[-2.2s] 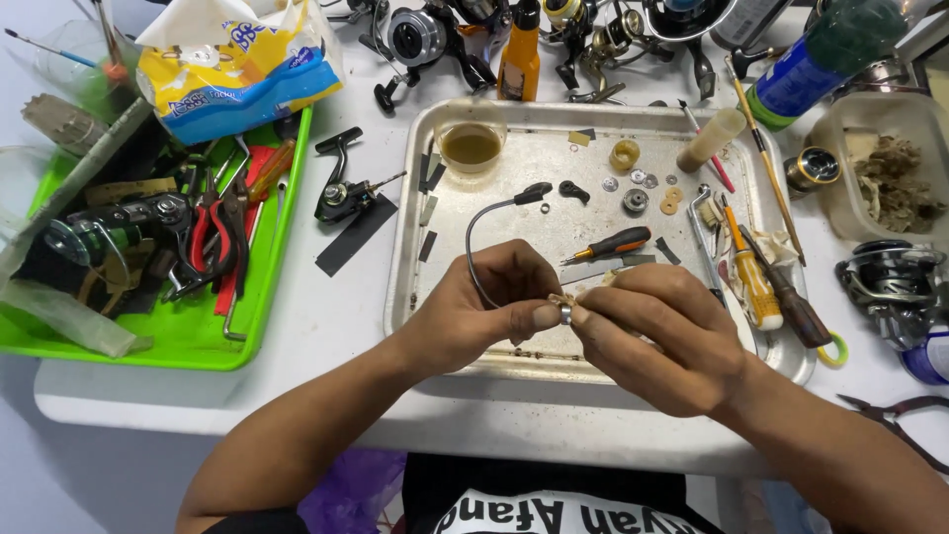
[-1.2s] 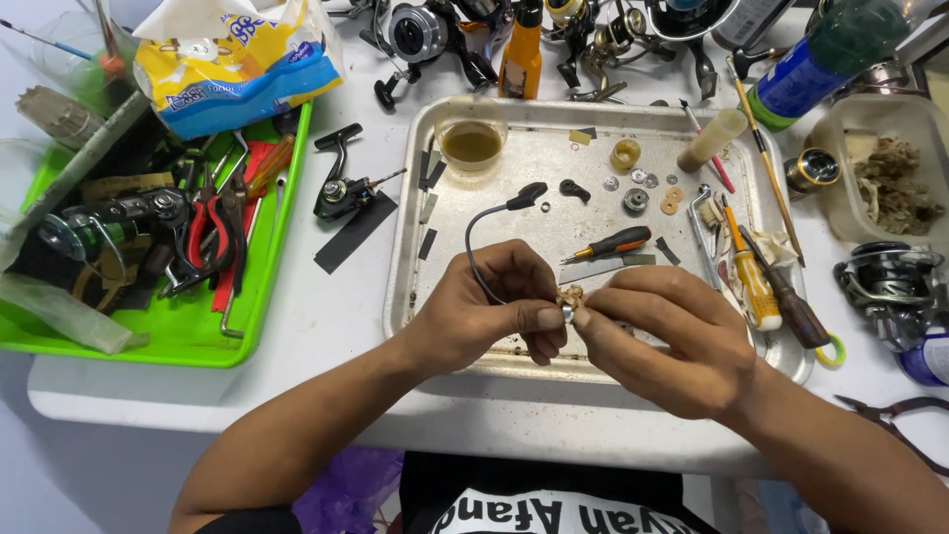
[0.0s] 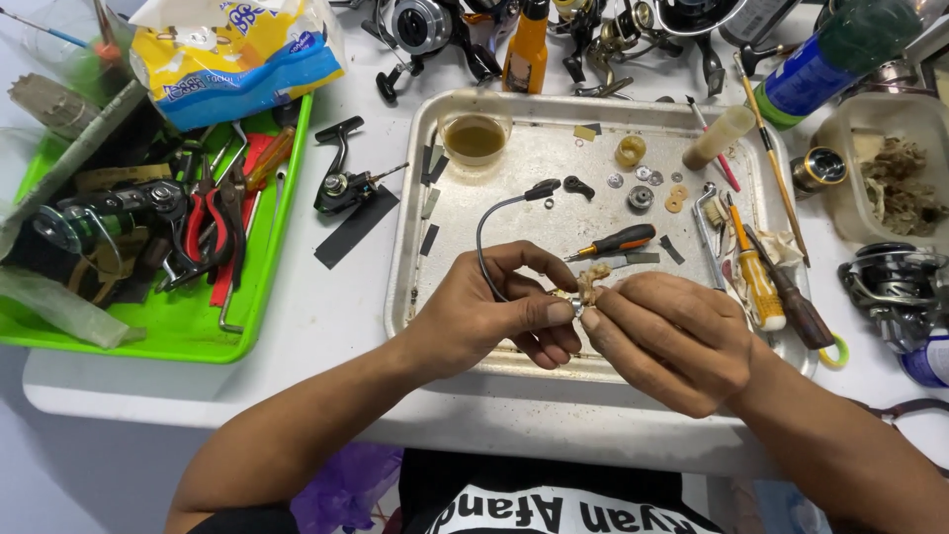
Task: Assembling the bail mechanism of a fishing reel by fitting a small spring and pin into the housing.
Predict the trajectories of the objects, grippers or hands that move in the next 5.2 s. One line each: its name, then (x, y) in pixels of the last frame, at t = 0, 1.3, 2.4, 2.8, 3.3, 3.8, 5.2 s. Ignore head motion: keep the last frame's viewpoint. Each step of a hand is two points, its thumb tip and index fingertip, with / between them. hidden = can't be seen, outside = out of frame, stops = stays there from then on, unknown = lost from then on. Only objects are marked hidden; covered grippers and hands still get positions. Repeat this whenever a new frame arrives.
curved metal bail wire with black end: (479, 242) (511, 384) (457, 254) (481, 357) (502, 403) (439, 317) (482, 268)
crumpled stained tissue: (592, 282) (599, 304) (594, 312) (608, 331) (604, 331) (617, 285) (631, 319)
left hand: (567, 311)/(576, 292) (558, 306)/(555, 316) (553, 316)/(551, 306) (535, 304)/(550, 307) (556, 317)/(530, 327) (543, 281)/(543, 275) (559, 320)/(564, 345)
right hand: (593, 312)/(587, 313) (582, 306)/(570, 296) (577, 316)/(579, 299) (570, 320)/(567, 303) (576, 309)/(576, 315) (609, 274)/(587, 261) (567, 321)/(567, 297)

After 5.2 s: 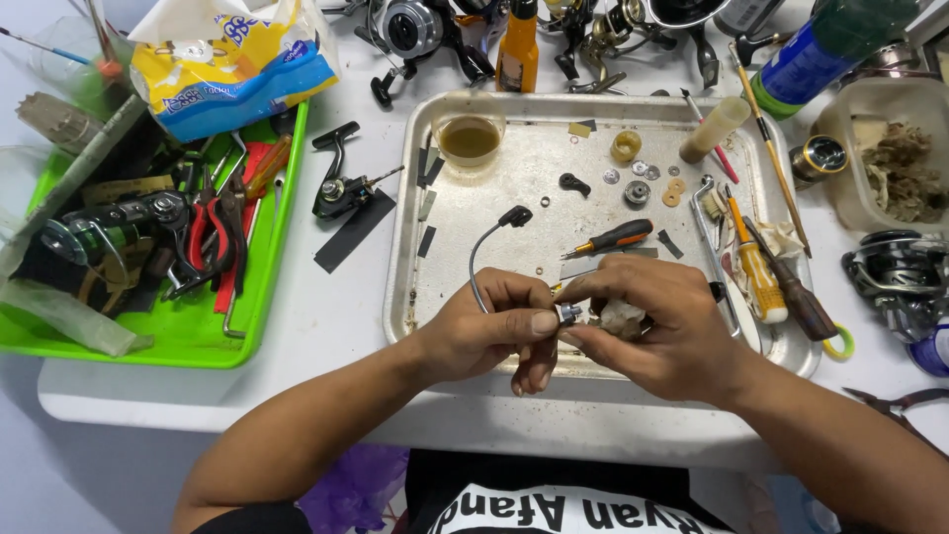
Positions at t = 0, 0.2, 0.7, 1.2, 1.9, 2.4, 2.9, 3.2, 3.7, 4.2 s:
curved metal bail wire with black end: (473, 270) (472, 271) (538, 230) (533, 241) (564, 309) (512, 267) (492, 244) (490, 242) (479, 238) (504, 259)
crumpled stained tissue: (621, 317) (616, 316) (651, 300) (615, 323) (635, 321) (622, 329) (621, 327) (619, 325) (639, 315) (622, 315)
left hand: (552, 320)/(559, 344) (550, 320)/(557, 347) (538, 269)/(519, 280) (567, 339)/(560, 315) (553, 331)/(553, 333) (573, 328)/(570, 298) (567, 302)/(576, 276) (564, 298)/(575, 272) (529, 286)/(570, 266) (546, 292)/(573, 270)
right hand: (558, 321)/(558, 297) (557, 319)/(547, 298) (588, 303)/(594, 286) (561, 319)/(569, 301) (576, 325)/(581, 279) (583, 316)/(593, 297) (591, 303)/(604, 300) (588, 304)/(599, 295) (598, 311)/(588, 311) (584, 311)/(587, 331)

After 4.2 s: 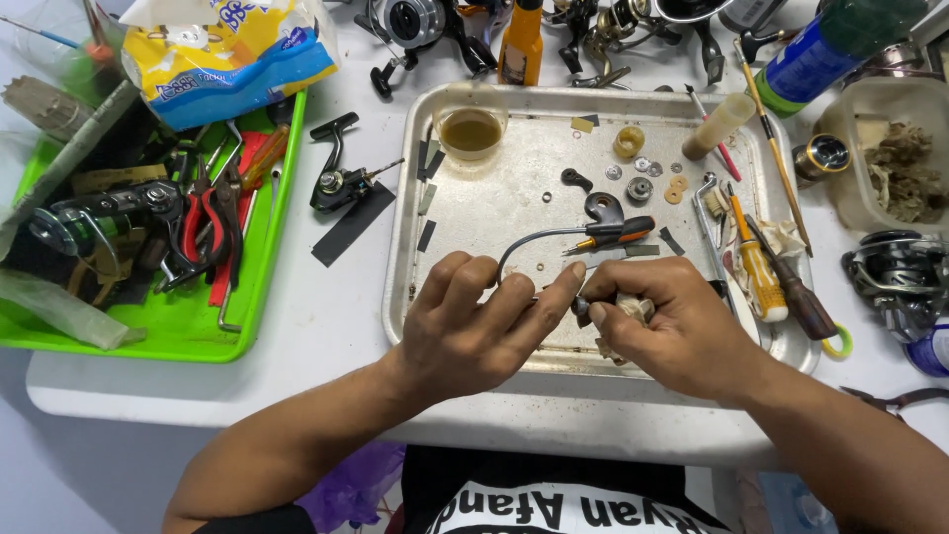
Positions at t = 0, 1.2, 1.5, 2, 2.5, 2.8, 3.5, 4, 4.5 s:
curved metal bail wire with black end: (507, 254) (474, 186) (446, 168) (440, 154) (477, 173) (507, 201) (512, 209) (522, 195) (523, 196)
crumpled stained tissue: (629, 311) (605, 233) (528, 203) (483, 210) stops
grey sandpaper strip: (599, 258) (599, 258) (599, 258) (599, 258) (599, 258) (573, 268) (573, 274) (583, 253) hidden
small black and orange screwdriver: (615, 234) (615, 234) (609, 236) (599, 239) (586, 236) (616, 238) stops
left hand: (551, 287)/(578, 265) (546, 265)/(539, 249) (523, 238)/(514, 238) (504, 217)/(497, 231) (515, 222)/(513, 231) (527, 232)/(526, 234) (506, 207)/(510, 217) (487, 192)/(497, 204) (546, 290)/(542, 271)
right hand: (587, 307)/(589, 328) (611, 228)/(581, 216) (533, 224)/(524, 175) (627, 243)/(628, 231) (603, 262)/(592, 246) (606, 271)/(594, 244) (608, 274)/(593, 253) (615, 260)/(608, 247) (668, 283)/(641, 248)

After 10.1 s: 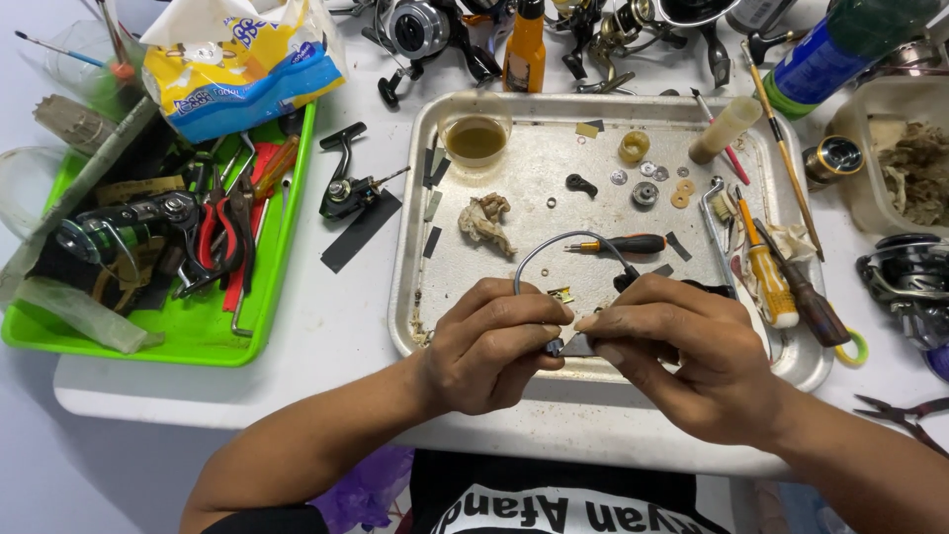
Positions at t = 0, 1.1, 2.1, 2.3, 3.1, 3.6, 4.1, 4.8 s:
curved metal bail wire with black end: (538, 248) (530, 245) (529, 245) (529, 243) (539, 322) (559, 335) (560, 285) (561, 296)
grey sandpaper strip: (578, 346) (565, 347) (568, 346) (565, 344) (611, 278) (612, 257) (587, 283) (579, 291)
left hand: (554, 355)/(553, 330) (538, 350)/(531, 336) (539, 350)/(537, 337) (538, 350)/(536, 333) (548, 299)/(547, 287) (553, 283)/(585, 255) (558, 297)/(565, 282) (560, 308)/(566, 298)
right hand: (606, 349)/(589, 325) (585, 356)/(572, 328) (588, 352)/(574, 327) (588, 351)/(573, 326) (625, 302)/(619, 260) (636, 269)/(636, 255) (617, 295)/(601, 282) (612, 311)/(592, 289)

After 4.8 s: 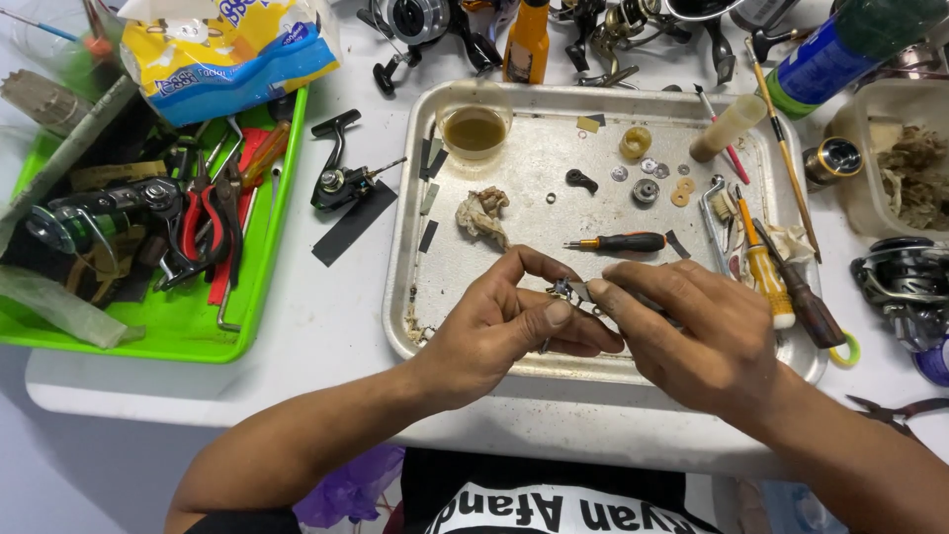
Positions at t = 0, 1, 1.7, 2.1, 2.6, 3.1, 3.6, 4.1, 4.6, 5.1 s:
curved metal bail wire with black end: (565, 295) (577, 281) (580, 285) (581, 285) (583, 287) (576, 281) (573, 291) (507, 323) stops
grey sandpaper strip: (584, 291) (614, 304) (600, 303) (601, 303) (600, 305) (605, 300) (592, 309) (598, 304) (583, 317) (579, 316)
left hand: (565, 308)/(569, 296) (559, 316)/(590, 297) (559, 322)/(584, 299) (560, 323)/(585, 300) (564, 326)/(590, 305) (564, 325)/(583, 302) (564, 331)/(574, 313) (574, 326)/(558, 309) (572, 331)/(561, 309) (571, 333)/(557, 308)
right hand: (617, 312)/(597, 288) (638, 319)/(631, 293) (621, 322)/(616, 295) (618, 318)/(618, 293) (624, 324)/(606, 298) (627, 307)/(638, 298) (619, 332)/(614, 309) (625, 317)/(626, 305) (619, 341)/(604, 315) (629, 344)/(600, 319)

